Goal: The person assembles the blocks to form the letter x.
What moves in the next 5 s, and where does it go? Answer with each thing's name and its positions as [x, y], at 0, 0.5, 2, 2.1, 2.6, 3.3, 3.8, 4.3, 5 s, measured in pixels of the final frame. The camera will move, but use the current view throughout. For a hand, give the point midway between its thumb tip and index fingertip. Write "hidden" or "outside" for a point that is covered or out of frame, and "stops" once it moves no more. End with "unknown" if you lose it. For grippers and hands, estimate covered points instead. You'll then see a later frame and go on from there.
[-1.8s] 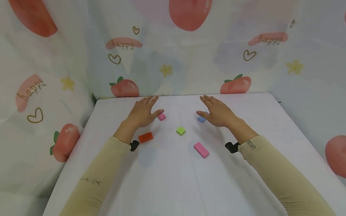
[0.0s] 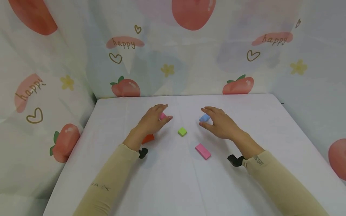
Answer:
left hand: [176, 111] [178, 113] [187, 127] [187, 127] stops
right hand: [207, 116] [206, 121] [205, 142] [205, 143] [205, 147] [205, 150] [204, 149] [203, 149] [202, 148]

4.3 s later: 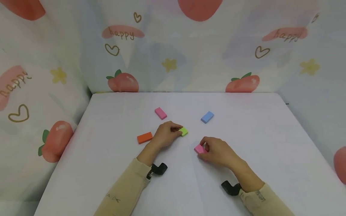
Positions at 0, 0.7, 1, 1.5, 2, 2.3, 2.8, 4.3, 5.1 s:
pink rectangular block: [201, 151] [199, 150] [198, 150] [198, 149] [196, 147] [196, 146] [195, 145] [192, 140] [190, 139]
right hand: [206, 151] [204, 150] [203, 149] [202, 149] [201, 147] [201, 146] [200, 145] [196, 140] [195, 139]

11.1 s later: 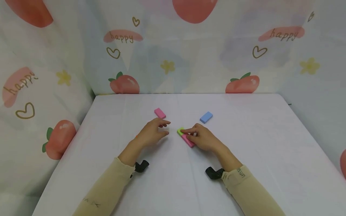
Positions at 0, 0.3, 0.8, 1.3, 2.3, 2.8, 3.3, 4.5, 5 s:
orange rectangular block: [144, 136] [144, 136] [144, 136] [144, 136] [145, 136] [147, 136] [149, 138] [153, 140] [154, 140]
left hand: [176, 128] [172, 128] [166, 130] [159, 132] [154, 135] [155, 136] [158, 138] [162, 140] [163, 140]

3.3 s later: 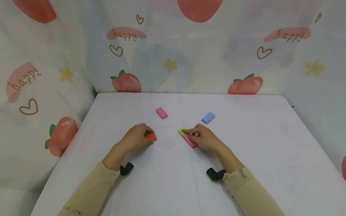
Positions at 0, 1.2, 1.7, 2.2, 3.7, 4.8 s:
orange rectangular block: [151, 137] [154, 139] [156, 139] [157, 139] [162, 139] [168, 138]
left hand: [159, 137] [164, 139] [165, 140] [166, 139] [170, 140] [176, 139]

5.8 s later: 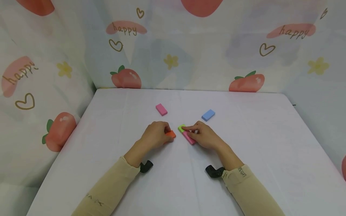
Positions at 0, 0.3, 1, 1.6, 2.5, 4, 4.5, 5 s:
orange rectangular block: [170, 135] [171, 135] [172, 134] [174, 134] [175, 133] stops
left hand: [178, 136] [179, 136] [180, 135] [182, 135] [183, 134] [185, 134] [184, 134] [186, 131]

